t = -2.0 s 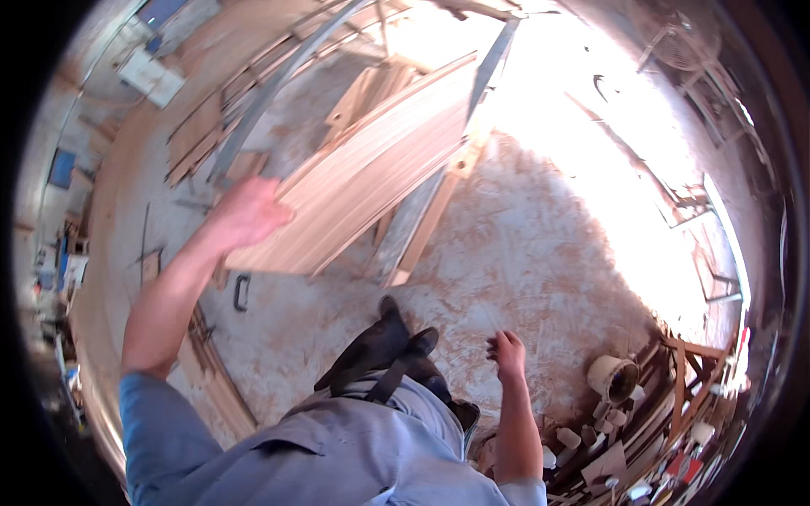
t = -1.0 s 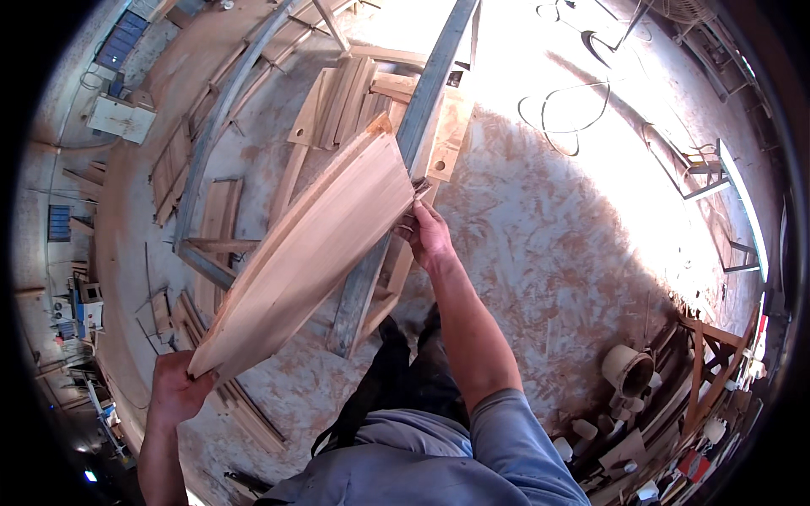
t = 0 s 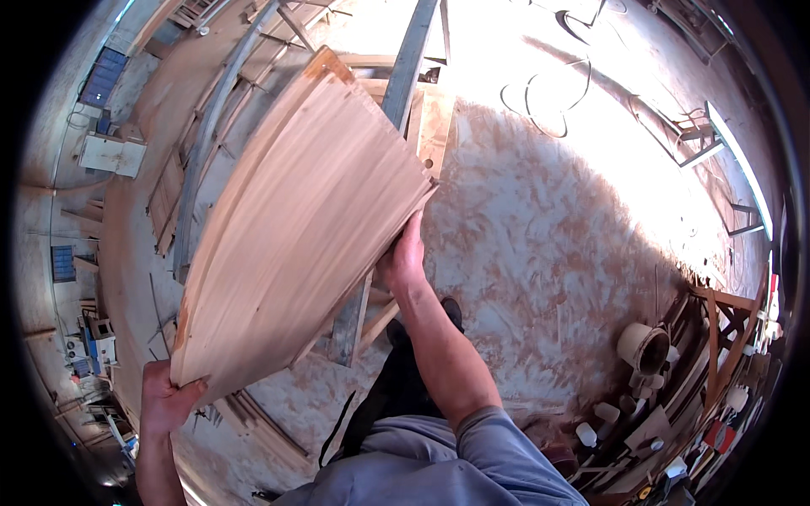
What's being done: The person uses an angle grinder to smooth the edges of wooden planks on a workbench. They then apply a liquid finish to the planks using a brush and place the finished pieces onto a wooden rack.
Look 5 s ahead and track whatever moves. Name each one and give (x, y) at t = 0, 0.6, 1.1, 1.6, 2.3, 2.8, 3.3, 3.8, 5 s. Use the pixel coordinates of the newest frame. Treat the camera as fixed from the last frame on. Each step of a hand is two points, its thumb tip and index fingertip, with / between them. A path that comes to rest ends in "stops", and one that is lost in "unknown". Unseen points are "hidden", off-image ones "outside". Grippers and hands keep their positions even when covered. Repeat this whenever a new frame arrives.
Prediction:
large wooden panel: (297, 228) (300, 226) (301, 238) (296, 246) (288, 259) (309, 238) stops
left hand: (200, 385)/(200, 373) (206, 382)/(205, 370) (207, 379)/(206, 371) (204, 339)/(199, 320) (207, 321)/(204, 297) (210, 352)/(213, 323) (210, 361)/(213, 334) (210, 363)/(212, 338) (215, 366)/(212, 340)
right hand: (420, 208)/(389, 203) (426, 208)/(395, 201) (430, 204)/(398, 199) (434, 197)/(406, 193) (387, 272)/(383, 270) (422, 212)/(398, 208) (419, 212)/(390, 206) (418, 213)/(389, 205) (420, 212)/(395, 204)

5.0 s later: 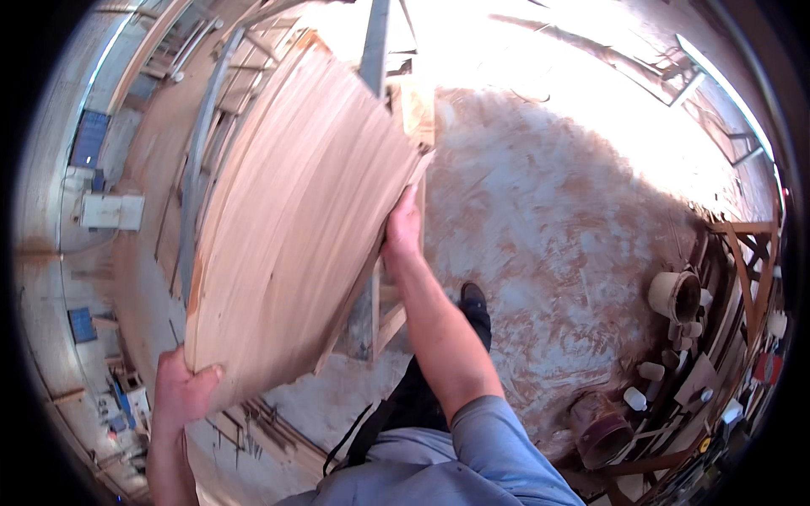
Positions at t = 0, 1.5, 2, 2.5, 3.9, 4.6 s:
large wooden panel: (299, 221) (310, 267) (314, 289) (315, 303) (281, 322) (267, 332)
left hand: (218, 370)/(214, 344) (237, 347)/(232, 330) (224, 366)/(233, 347) (228, 377)/(234, 358) (266, 368)/(264, 349) (232, 390)/(222, 367)
right hand: (414, 184)/(390, 185) (357, 331)/(350, 335) (353, 321)/(328, 318) (352, 322)/(330, 317) (452, 367)/(446, 361) (493, 358)/(484, 358)

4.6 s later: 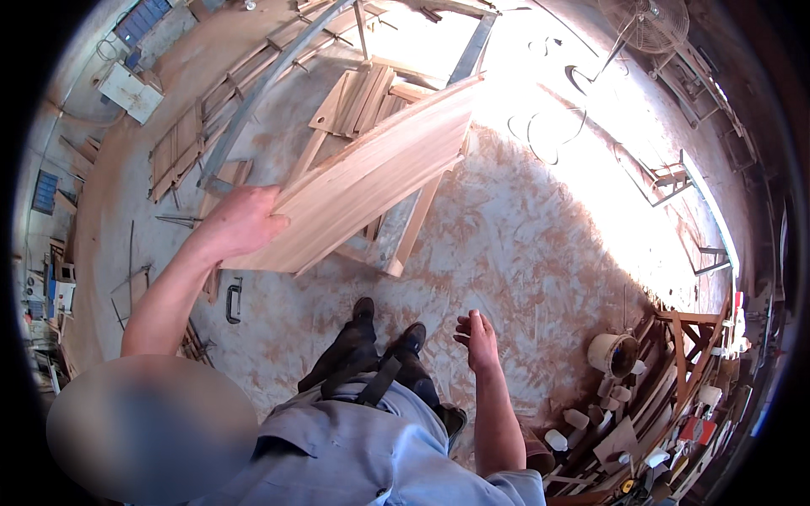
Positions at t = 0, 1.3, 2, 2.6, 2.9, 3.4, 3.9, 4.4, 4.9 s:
large wooden panel: (354, 183) (352, 222) (354, 204) (345, 195) (343, 192) (344, 194) (339, 158) (352, 180) (355, 191)
long wooden rail with mortise: (379, 151) (379, 151) (357, 160) (349, 165) (348, 172) (304, 143) hidden hidden hidden
left hand: (283, 222)/(277, 204) (310, 198)/(312, 180) (335, 208)/(337, 201) (327, 202)/(322, 185) (328, 204)/(324, 183) (284, 227)/(314, 199) (251, 150)/(257, 144) (275, 155)/(275, 158) (293, 154)/(289, 148)
right hand: (475, 311)/(463, 314) (352, 254)/(393, 231) (336, 243)/(380, 218) (327, 227)/(371, 206) (323, 224)/(366, 207) (325, 220)/(360, 199) (333, 260)/(341, 267) (323, 272)/(334, 272) (325, 281)/(339, 267)

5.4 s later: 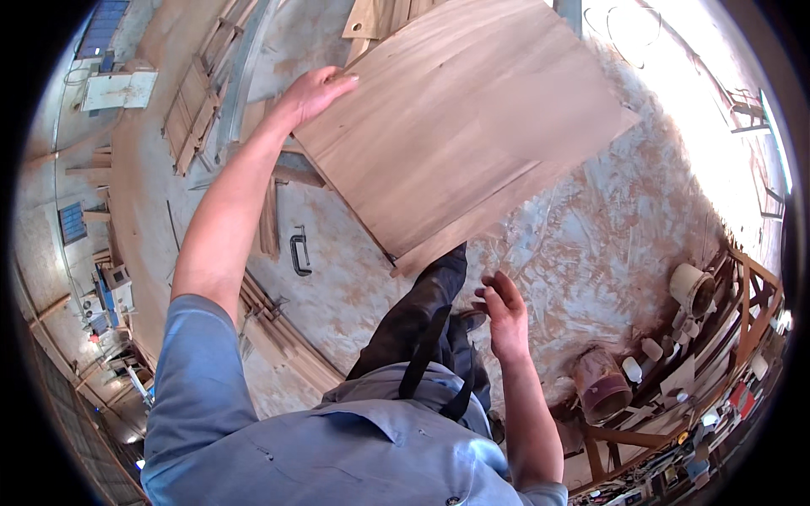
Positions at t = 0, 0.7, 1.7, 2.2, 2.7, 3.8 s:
large wooden panel: (462, 126) (591, 230) hidden hidden hidden outside
left hand: (354, 80)/(342, 78) (536, 333)/(569, 326) (576, 449)/(576, 443) (526, 467)/(536, 459) (516, 479)/(519, 473) outside/(536, 503)
right hand: (490, 290)/(494, 273) (522, 424)/(515, 419) outside outside outside (523, 503)/(520, 502)

